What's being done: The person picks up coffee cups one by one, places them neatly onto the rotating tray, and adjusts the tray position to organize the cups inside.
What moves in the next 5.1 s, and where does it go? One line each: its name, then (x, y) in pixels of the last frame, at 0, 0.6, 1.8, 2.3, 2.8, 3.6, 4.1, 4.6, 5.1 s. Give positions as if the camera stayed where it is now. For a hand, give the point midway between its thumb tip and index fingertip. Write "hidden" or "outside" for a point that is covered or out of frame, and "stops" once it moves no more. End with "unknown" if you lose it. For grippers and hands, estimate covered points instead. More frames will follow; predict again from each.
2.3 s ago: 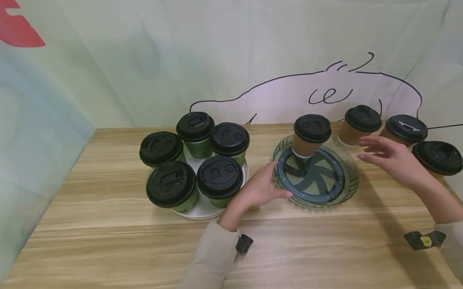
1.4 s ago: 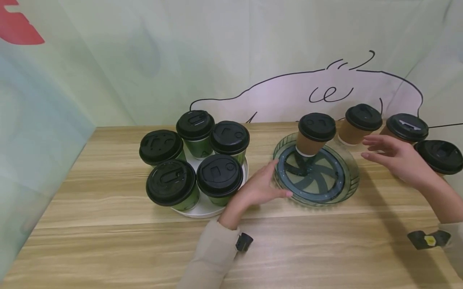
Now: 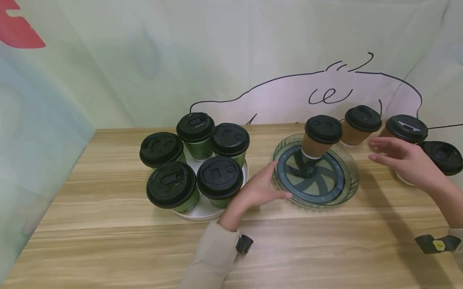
brown coffee cup with black lid: (438, 159) (438, 159) (438, 159) (438, 159) (428, 163) (426, 165) (420, 164) (409, 157) (391, 155)
right hand: (359, 149) (371, 145) (409, 140) (418, 138) (420, 145) (422, 148) (416, 146) (404, 138) (386, 138)

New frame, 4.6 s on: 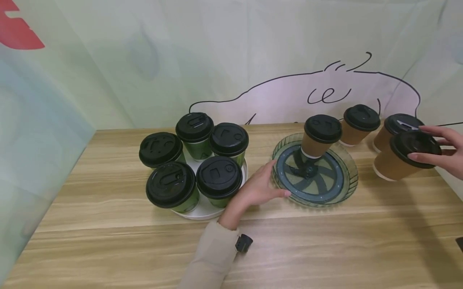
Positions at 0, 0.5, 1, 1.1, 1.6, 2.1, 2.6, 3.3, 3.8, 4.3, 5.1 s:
brown coffee cup with black lid: (406, 156) (389, 154) (367, 158) (363, 158) (337, 162) (317, 161) (304, 158) (294, 152) (292, 149) stops
right hand: (402, 137) (385, 137) (363, 145) (358, 146) (332, 150) (309, 151) (295, 148) (284, 142) (281, 139) (280, 138) (318, 129)

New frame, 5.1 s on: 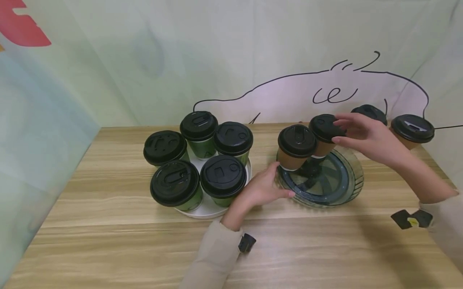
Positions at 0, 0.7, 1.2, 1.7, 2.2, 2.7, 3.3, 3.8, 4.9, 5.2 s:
brown coffee cup with black lid: (326, 135) (332, 137) (334, 138) (339, 140) stops
right hand: (324, 130) (351, 132) (358, 134) (365, 133) (374, 128) (388, 119) (402, 121) (404, 122) stops

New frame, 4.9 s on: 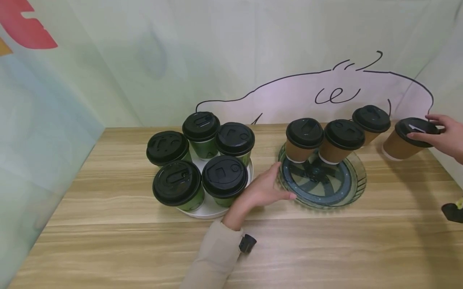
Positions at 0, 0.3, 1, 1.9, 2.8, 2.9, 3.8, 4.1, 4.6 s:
brown coffee cup with black lid: (410, 139) (409, 141) (408, 145) (393, 156) (361, 165) (358, 165) (323, 168) (317, 169) (310, 171)
right hand: (409, 124) (408, 126) (404, 127) (389, 143) (356, 155) (353, 156) (317, 160) (311, 162) (303, 164)

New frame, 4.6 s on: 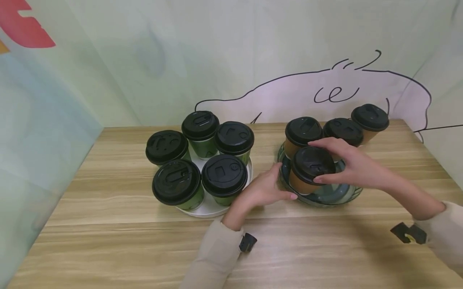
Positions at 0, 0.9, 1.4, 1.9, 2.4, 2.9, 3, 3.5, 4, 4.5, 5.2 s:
brown coffee cup with black lid: (342, 132) (342, 141) stops
brown coffee cup with black lid: (368, 123) (368, 123) (368, 123) (368, 123) (368, 121) (369, 121) (368, 121) (369, 121) (368, 121) (370, 124) (378, 134)
right hand: (303, 163) (322, 145) (350, 124) (363, 119) (364, 117) (361, 115) (361, 115) (359, 113) (357, 111) (359, 114) (372, 118)

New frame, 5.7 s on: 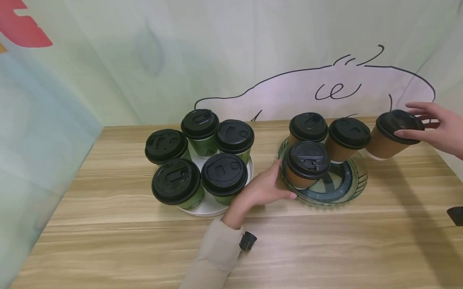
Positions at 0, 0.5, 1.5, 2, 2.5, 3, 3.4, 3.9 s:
brown coffee cup with black lid: (394, 135) (397, 145) (377, 161) (367, 166) (357, 171) (353, 173) stops
right hand: (390, 116) (393, 127) (372, 145) (365, 152) (353, 161) (345, 164) stops

